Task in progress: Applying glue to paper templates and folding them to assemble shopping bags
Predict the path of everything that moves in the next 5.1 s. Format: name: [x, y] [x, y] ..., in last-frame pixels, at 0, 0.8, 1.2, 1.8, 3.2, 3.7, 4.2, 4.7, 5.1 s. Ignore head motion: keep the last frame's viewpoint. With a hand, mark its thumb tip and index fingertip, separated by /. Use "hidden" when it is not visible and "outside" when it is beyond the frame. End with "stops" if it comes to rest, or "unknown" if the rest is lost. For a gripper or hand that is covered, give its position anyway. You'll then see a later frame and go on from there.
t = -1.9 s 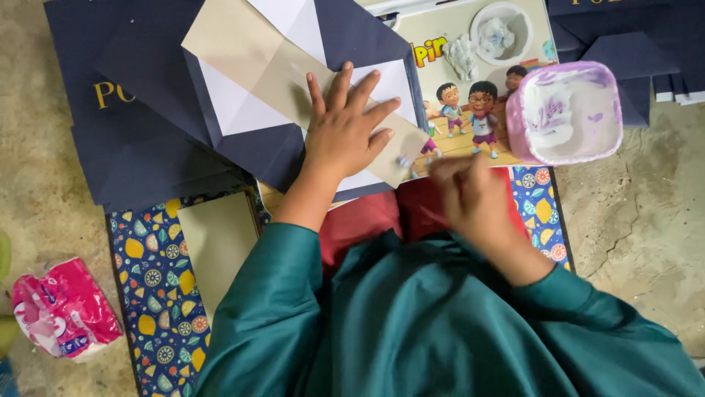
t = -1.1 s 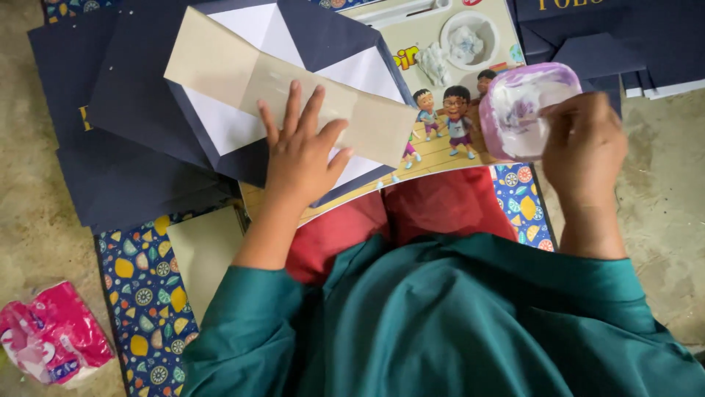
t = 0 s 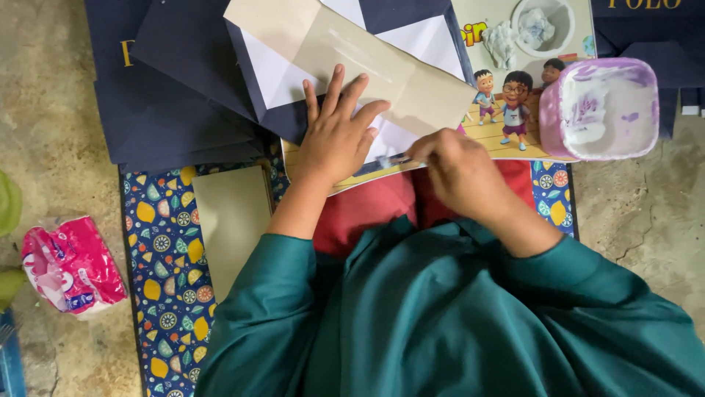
navy POLO paper bag: [303, 66] [307, 66] [304, 65] [312, 59] [321, 57] [335, 94] [354, 106] stops
thin glue brush: [399, 159] [383, 170] [479, 142] [412, 161] [547, 139] [605, 130] [478, 106] [428, 79] [411, 58]
left hand: [372, 131]/[386, 108] [375, 133]/[384, 106] [373, 133]/[385, 108] [375, 135]/[385, 109] [371, 148]/[386, 116] [380, 127]/[375, 78] [393, 162]/[399, 111] stops
right hand: [430, 153]/[420, 153] [410, 172]/[408, 175] [508, 143]/[508, 146] [428, 159]/[431, 161] [604, 158]/[591, 153] [656, 143]/[662, 155] [503, 109]/[510, 117] [451, 85]/[450, 92] [433, 56]/[431, 61]

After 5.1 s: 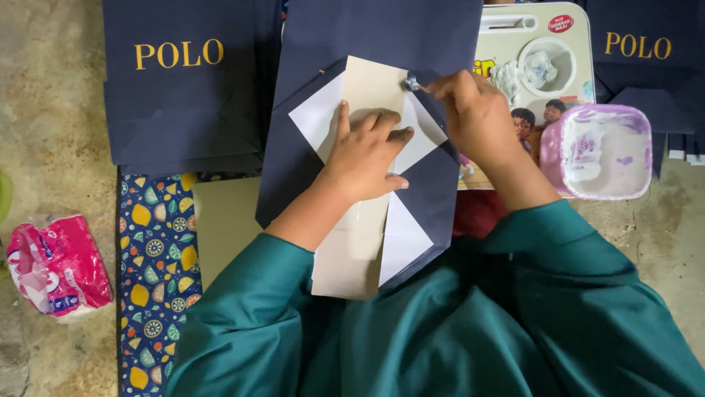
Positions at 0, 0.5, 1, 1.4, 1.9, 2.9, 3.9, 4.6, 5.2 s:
thin glue brush: [427, 89] [465, 118] [443, 90] [420, 57] [464, 119] [615, 128] [455, 78] [393, 50] [374, 51]
left hand: [403, 186]/[407, 133] [403, 185]/[407, 134] [403, 185]/[406, 136] [403, 185]/[407, 134] [405, 183]/[408, 132] [344, 147]/[337, 107] [351, 139]/[334, 104] stops
right hand: [449, 89]/[447, 94] [497, 95]/[492, 91] [466, 58]/[469, 54] [445, 32]/[446, 24] [496, 105]/[492, 98] [651, 121]/[661, 125] [498, 70]/[512, 71] [417, 33]/[414, 30] [403, 41]/[391, 32]

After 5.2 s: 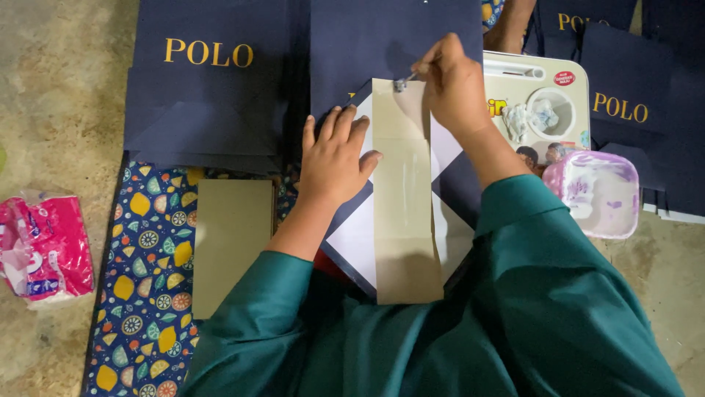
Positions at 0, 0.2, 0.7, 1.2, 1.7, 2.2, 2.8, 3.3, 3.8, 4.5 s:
thin glue brush: [411, 77] [384, 78] [408, 81] [559, 79] [655, 180] [675, 163] [338, 120] [355, 97] [367, 82] [353, 96]
left hand: [378, 157]/[364, 121] [377, 155]/[362, 122] [377, 155]/[362, 122] [378, 154]/[366, 119] [375, 150]/[371, 138] [377, 173]/[367, 139] stops
right hand: [438, 73]/[430, 63] [406, 67]/[402, 65] [432, 69]/[423, 61] [573, 72]/[600, 71] [640, 176]/[649, 177] [675, 165]/[697, 168] [361, 106]/[361, 104] [383, 85]/[374, 82] [394, 76]/[387, 77] [382, 90]/[373, 91]

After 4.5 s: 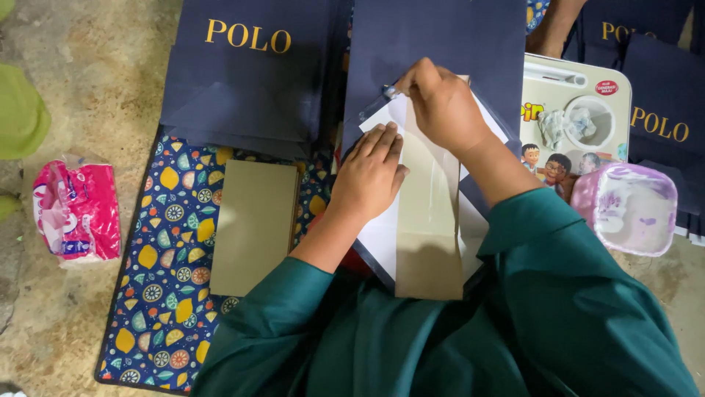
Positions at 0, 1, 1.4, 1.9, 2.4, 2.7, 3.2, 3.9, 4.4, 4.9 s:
navy POLO paper bag: [432, 143] [436, 132] [439, 122] [435, 119] [434, 118] [435, 117] [441, 116] [436, 127] stops
thin glue brush: [397, 88] [529, 68] [670, 215] [658, 220] stops
left hand: [406, 169]/[400, 138] [409, 165]/[403, 134] [412, 157]/[410, 127] [375, 151]/[367, 83] [379, 156]/[379, 78] [378, 156]/[393, 126] [384, 154]/[388, 152] [418, 170]/[437, 142] stops
right hand: [420, 86]/[410, 86] [571, 90]/[562, 80] [697, 233]/[690, 228] [665, 257]/outside outside [593, 202]/[599, 192] [477, 148]/[497, 98] [440, 166]/[464, 108] [476, 164]/[503, 93] [517, 177]/[544, 125]

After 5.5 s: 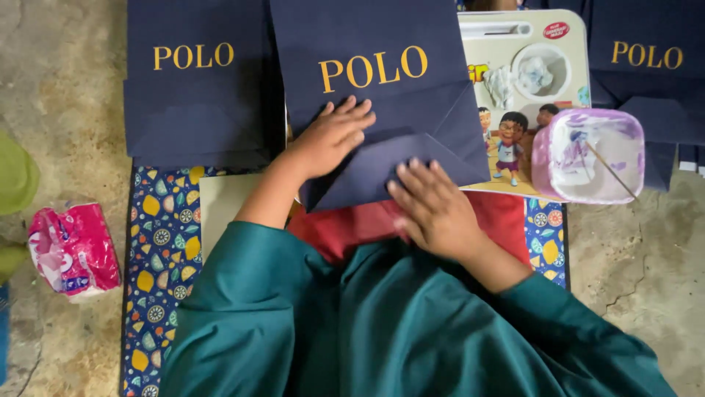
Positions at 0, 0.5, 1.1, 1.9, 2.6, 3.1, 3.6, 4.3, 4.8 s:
navy POLO paper bag: [377, 97] [377, 100] [371, 95] [369, 93] [373, 89] [373, 92] [371, 99] [367, 95] [359, 87]
crumpled white wiping cloth: [499, 87] [499, 87] [499, 87] [482, 92] [395, 118] [455, 163] [460, 176] [295, 198] [341, 131]
left hand: [361, 135]/[376, 113] [359, 154]/[377, 122] [378, 178]/[365, 133] [377, 175]/[363, 131] [379, 175]/[365, 131] [378, 174]/[365, 131] [356, 139]/[352, 101] [314, 107]/[328, 74] [302, 111]/[310, 65]
right hand: [394, 220]/[389, 187] [367, 172]/[372, 131] [394, 193]/[395, 131] [486, 101]/[481, 74] [382, 195]/[394, 126] [440, 224]/[451, 169] [472, 199]/[456, 177] [309, 267]/[296, 212] [343, 189]/[341, 140]

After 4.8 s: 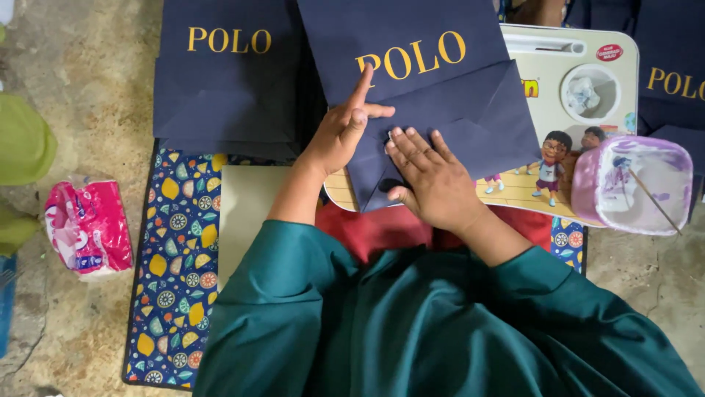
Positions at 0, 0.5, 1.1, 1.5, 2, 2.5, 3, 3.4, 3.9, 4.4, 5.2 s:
navy POLO paper bag: [416, 94] [415, 91] [415, 91] [416, 90] [411, 90] [416, 88] [414, 85] [408, 84] [408, 84] [416, 81] [409, 82]
crumpled white wiping cloth: [391, 137] [396, 127] [402, 116] [434, 119] [465, 111] [413, 142] [445, 135] [485, 92] hidden hidden hidden
left hand: [360, 114]/[367, 66] [337, 124]/[353, 65] [390, 157]/[384, 85] [394, 156]/[388, 85] [394, 155]/[390, 87] [393, 153]/[394, 89] [394, 154]/[394, 88] [394, 155]/[395, 91] [393, 153]/[393, 90] [385, 124]/[385, 82] [392, 149]/[392, 87]
right hand: [385, 195]/[387, 145] [341, 174]/[340, 125] [385, 180]/[395, 125] [411, 182]/[424, 125] [437, 172]/[456, 120] [394, 217]/[403, 154] [407, 215]/[423, 151] [444, 152]/[470, 103] [488, 87]/[509, 56] [355, 268]/[348, 194] [459, 164]/[478, 116]

